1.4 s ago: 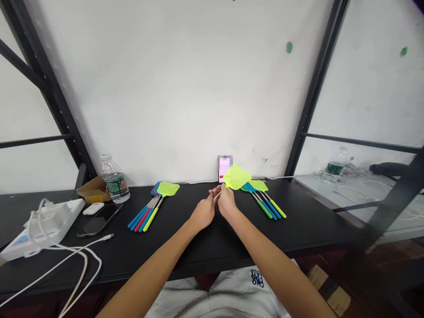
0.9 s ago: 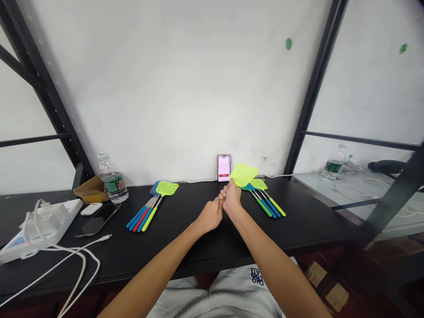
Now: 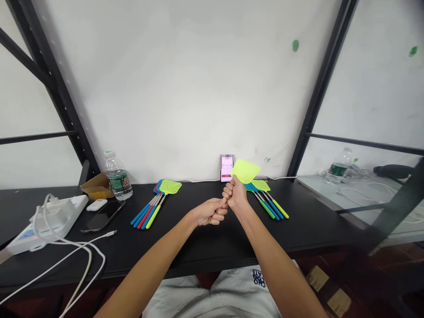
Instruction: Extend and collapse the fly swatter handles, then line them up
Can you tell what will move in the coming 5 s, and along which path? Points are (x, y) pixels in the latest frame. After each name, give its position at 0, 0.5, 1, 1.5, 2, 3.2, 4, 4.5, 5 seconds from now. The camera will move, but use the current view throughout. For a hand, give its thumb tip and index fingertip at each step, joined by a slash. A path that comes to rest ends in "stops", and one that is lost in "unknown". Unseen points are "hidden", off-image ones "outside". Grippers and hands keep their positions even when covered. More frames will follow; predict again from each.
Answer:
lime green fly swatter: (241, 176) (247, 177) (244, 176) (248, 176) (245, 176) (243, 173) (263, 173) (231, 180) (222, 185)
left hand: (228, 197)/(222, 207) (228, 202)/(224, 212) (227, 198)/(220, 211) (229, 201)/(225, 208) (230, 199)/(222, 211) (230, 198)/(223, 209) (217, 196)/(209, 209) (225, 205)/(222, 213) (219, 197)/(216, 206)
right hand: (233, 174)/(235, 185) (239, 174)/(240, 185) (236, 173)/(237, 185) (240, 174)/(240, 186) (237, 175)/(237, 186) (237, 172)/(237, 186) (256, 169)/(255, 183) (228, 179)/(224, 189) unknown

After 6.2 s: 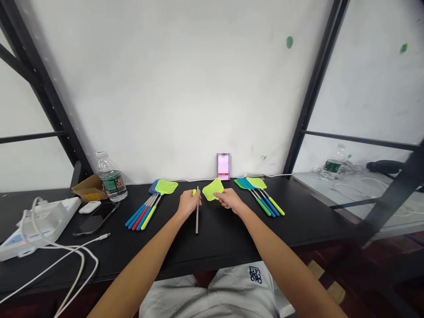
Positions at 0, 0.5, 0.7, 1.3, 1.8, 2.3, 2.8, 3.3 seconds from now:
lime green fly swatter: (211, 190) (210, 193) (210, 193) (211, 194) (209, 194) (217, 184) stops
left hand: (200, 191)/(201, 199) (197, 197)/(195, 202) (198, 199)/(196, 202) (198, 201)/(196, 202) (197, 201)/(196, 202) (206, 196)/(204, 204) (212, 197)/(211, 203) (212, 196)/(211, 204)
right hand: (213, 195)/(218, 197) (216, 197)/(220, 198) (215, 200)/(220, 198) (214, 198)/(218, 203) (214, 198)/(218, 204) (218, 187)/(219, 190) (219, 188)/(218, 188) (217, 189)/(218, 192)

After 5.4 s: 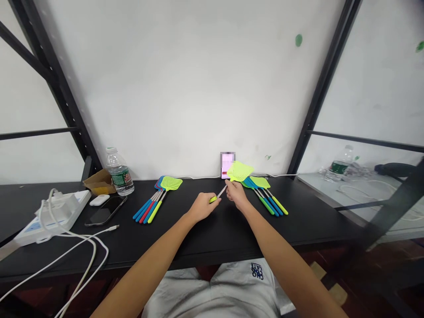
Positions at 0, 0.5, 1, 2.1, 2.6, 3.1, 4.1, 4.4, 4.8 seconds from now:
lime green fly swatter: (235, 175) (255, 175) (255, 171) (206, 165) (205, 165) (203, 165) (228, 167) (227, 170) (224, 173)
left hand: (221, 199)/(214, 207) (216, 195)/(210, 203) (218, 196)/(211, 205) (213, 194)/(209, 201) (211, 195)/(207, 200) (211, 196)/(207, 200) (217, 192)/(215, 199) (218, 192)/(216, 198) (217, 191)/(213, 200)

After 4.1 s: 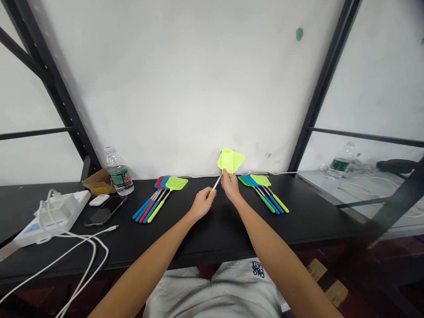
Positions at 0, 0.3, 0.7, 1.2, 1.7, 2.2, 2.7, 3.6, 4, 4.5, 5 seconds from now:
lime green fly swatter: (228, 165) (228, 168) (225, 172) (229, 169) (237, 167) (239, 166) (240, 164) (237, 170) (231, 179) (228, 182) (228, 183)
left hand: (218, 191)/(216, 197) (218, 191)/(217, 197) (217, 190)/(214, 199) (217, 191)/(212, 199) (214, 192)/(208, 199) (213, 193)/(207, 200) (213, 193)/(207, 200) (212, 193)/(206, 201) (208, 196)/(201, 202) (201, 195)/(197, 203) (202, 197)/(195, 204)

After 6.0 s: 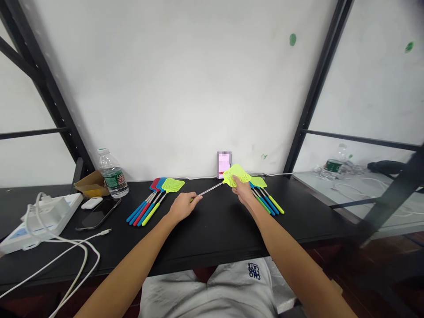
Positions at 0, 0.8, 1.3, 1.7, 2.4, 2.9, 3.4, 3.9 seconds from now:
lime green fly swatter: (226, 181) (221, 183) (205, 167) (198, 166) (262, 165) (269, 189) stops
lime green fly swatter: (167, 191) (167, 191) (167, 191) (167, 191) (167, 191) (169, 189) (167, 187) (210, 172)
left hand: (202, 197)/(194, 205) (206, 194)/(201, 203) (201, 188)/(200, 198) (199, 185)/(204, 193) (174, 198)/(168, 199) (167, 200)/(160, 198) (165, 198)/(161, 200) (202, 192)/(201, 195)
right hand: (232, 176)/(235, 177) (211, 187)/(214, 194) (199, 206)/(206, 209) (198, 205)/(200, 206) (267, 191)/(270, 199) (277, 199)/(283, 207) (280, 192)/(284, 199) (203, 187)/(205, 195)

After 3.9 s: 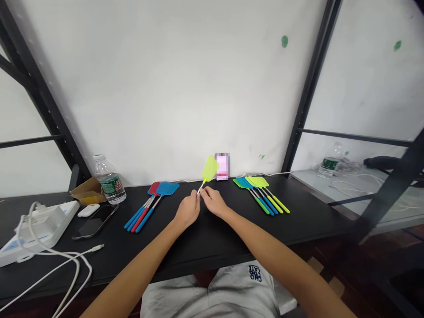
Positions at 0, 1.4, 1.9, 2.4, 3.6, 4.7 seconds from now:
lime green fly swatter: (207, 175) (220, 182) (219, 179) (221, 178) (223, 178) (231, 173)
left hand: (200, 196)/(200, 199) (207, 201)/(200, 210) (205, 200)/(199, 208) stops

